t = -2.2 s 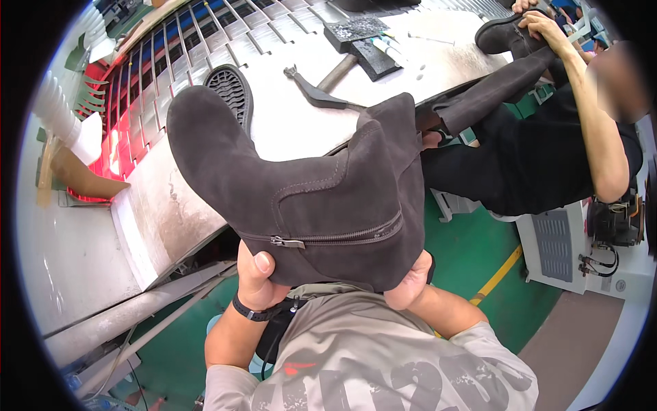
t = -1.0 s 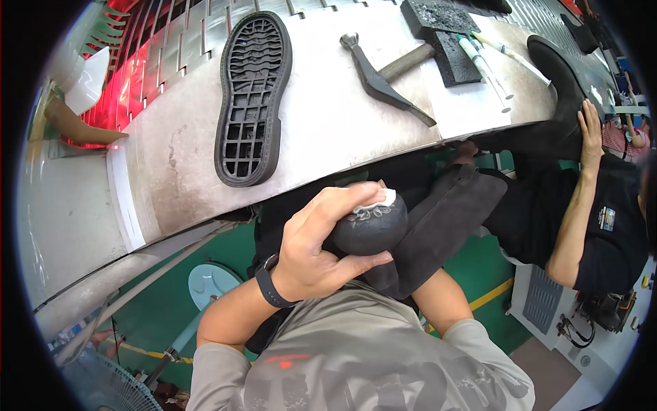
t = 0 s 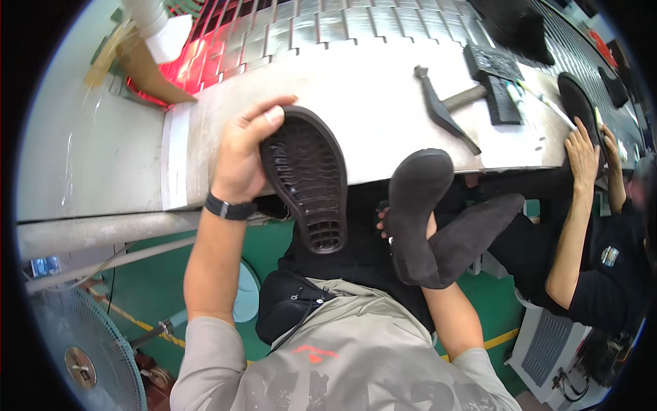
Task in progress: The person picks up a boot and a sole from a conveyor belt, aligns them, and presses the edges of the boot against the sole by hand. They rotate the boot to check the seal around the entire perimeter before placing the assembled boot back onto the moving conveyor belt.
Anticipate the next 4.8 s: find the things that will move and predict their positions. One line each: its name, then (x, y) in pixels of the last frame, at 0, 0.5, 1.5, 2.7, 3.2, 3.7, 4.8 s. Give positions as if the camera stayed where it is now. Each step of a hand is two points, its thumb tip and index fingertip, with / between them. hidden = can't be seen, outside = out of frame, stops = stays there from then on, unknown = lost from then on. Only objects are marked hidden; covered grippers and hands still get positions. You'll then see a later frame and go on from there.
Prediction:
dark suede zip boot: (416, 236) (421, 241) (363, 270) (340, 270) (338, 266) (339, 265) (367, 263)
black rubber sole: (308, 177) (294, 200) (278, 188) (285, 189) (291, 187) (304, 189) (345, 180)
left hand: (276, 109)/(294, 97) (213, 148)/(293, 150) (210, 162)/(329, 152) (230, 155)/(334, 157) (241, 155)/(341, 153) (288, 161)/(342, 148) (332, 202)/(339, 158)
right hand: (423, 196)/(386, 202) (413, 199)/(389, 201) (376, 217)/(328, 228) (361, 222)/(328, 224) (369, 223)/(333, 218) (360, 232)/(411, 194) (332, 260)/(336, 252)

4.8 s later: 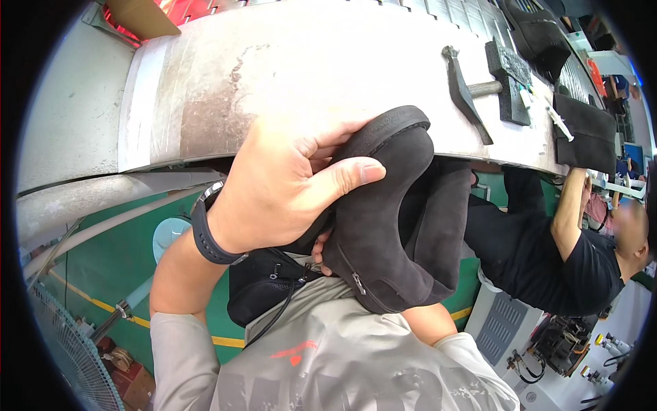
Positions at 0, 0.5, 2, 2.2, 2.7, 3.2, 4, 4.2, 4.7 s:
dark suede zip boot: (378, 241) (385, 249) (413, 240) (414, 241) (401, 255) (387, 173) (410, 66) (408, 45) (372, 59)
black rubber sole: (354, 146) (354, 147) (386, 164) (384, 168) (394, 104) (507, 70) (512, 30) (499, 21) outside
left hand: (373, 172)/(377, 120) (395, 168)/(387, 97) (403, 192)/(408, 135) (400, 191)/(404, 132) (441, 204)/(413, 70) (459, 145)/outside (442, 70)/outside (433, 65)/outside (415, 38)/outside
right hand: (322, 235)/(325, 225) (339, 189)/(326, 202) (385, 226)/(345, 244) (380, 228)/(343, 243) (381, 208)/(355, 210) (396, 161)/(396, 119) outside unknown

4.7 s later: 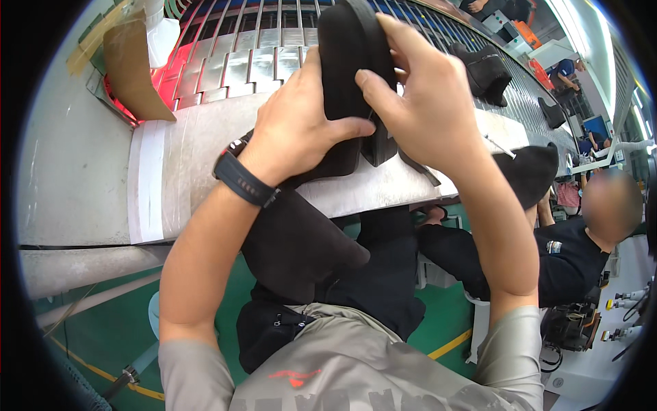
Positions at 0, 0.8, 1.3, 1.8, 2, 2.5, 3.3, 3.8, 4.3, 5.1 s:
dark suede zip boot: (331, 149) (311, 147) (308, 147) (328, 153) (332, 150) (334, 145) (340, 130) (358, 126) (367, 125) (366, 135)
black rubber sole: (380, 72) (358, 85) (352, 80) (372, 83) (373, 81) (369, 91) (388, 95) (413, 87) (422, 107) (431, 116)
left hand: (359, 123)/(325, 44) (343, 116)/(326, 48) (340, 112)/(324, 49) (347, 128)/(319, 45) (345, 134)/(313, 46) (351, 129)/(306, 51) (356, 138)/(321, 40) (359, 160)/(330, 61) (360, 162)/(336, 60) (364, 170)/(338, 72)
right hand: (364, 75)/(378, 21) (351, 99)/(349, 77) (344, 101)/(350, 78) (372, 62)/(388, 89) (370, 41)/(373, 81) (351, 45)/(385, 75) outside/(367, 41) outside/(415, 60) (393, 40)/(388, 17) outside/(345, 42)

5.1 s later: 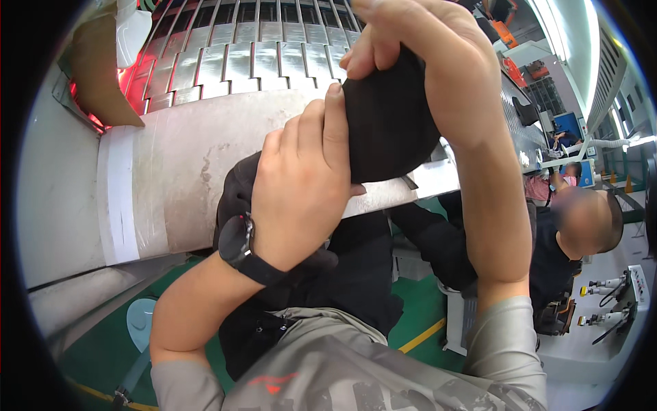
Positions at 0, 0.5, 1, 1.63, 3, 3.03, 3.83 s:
dark suede zip boot: (364, 154) (367, 197) (295, 217) (290, 173) (256, 156) (257, 157) (286, 167)
black rubber sole: (431, 139) (438, 137) (358, 164) (347, 137) (309, 136) (311, 138) (354, 144)
left hand: (350, 181)/(333, 82) (341, 209)/(344, 125) (234, 171)/(218, 122) (292, 120)/(280, 37) (263, 93)/(231, 77) (263, 94)/(231, 77) (302, 135)/(304, 51)
right hand: outside/(355, 57) (402, 135)/(426, 60) (386, 257)/(432, 178) (344, 186)/(331, 148) (315, 212)/(316, 152) (314, 214)/(316, 153) (396, 50)/(362, 40)

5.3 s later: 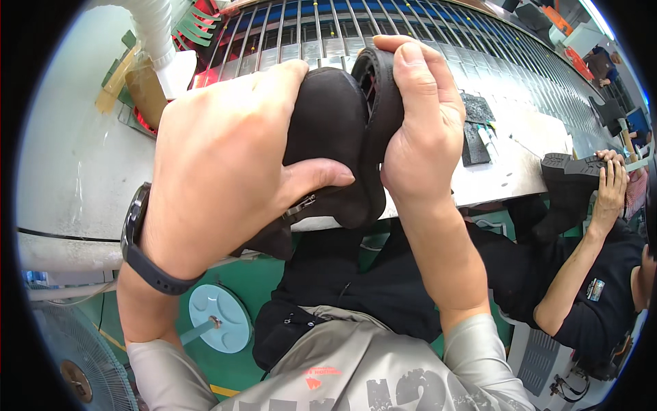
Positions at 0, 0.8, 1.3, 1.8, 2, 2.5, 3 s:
dark suede zip boot: (313, 159) (362, 177) (352, 282) (334, 302) (330, 297) (317, 270) (288, 206)
black rubber sole: (378, 128) (393, 134) (408, 255) (397, 279) (391, 270) (379, 248) (339, 196)
left hand: (324, 176)/(304, 70) (347, 230)/(341, 99) (361, 336)/(352, 287) (356, 341)/(358, 333) (353, 343)/(363, 336) (328, 317)/(350, 305) (303, 281)/(284, 235)
right hand: (393, 44)/(370, 39) (405, 106)/(383, 85) (457, 313)/(437, 268) (416, 336)/(430, 326) (420, 356)/(428, 330) (397, 343)/(414, 300) (326, 280)/(314, 256)

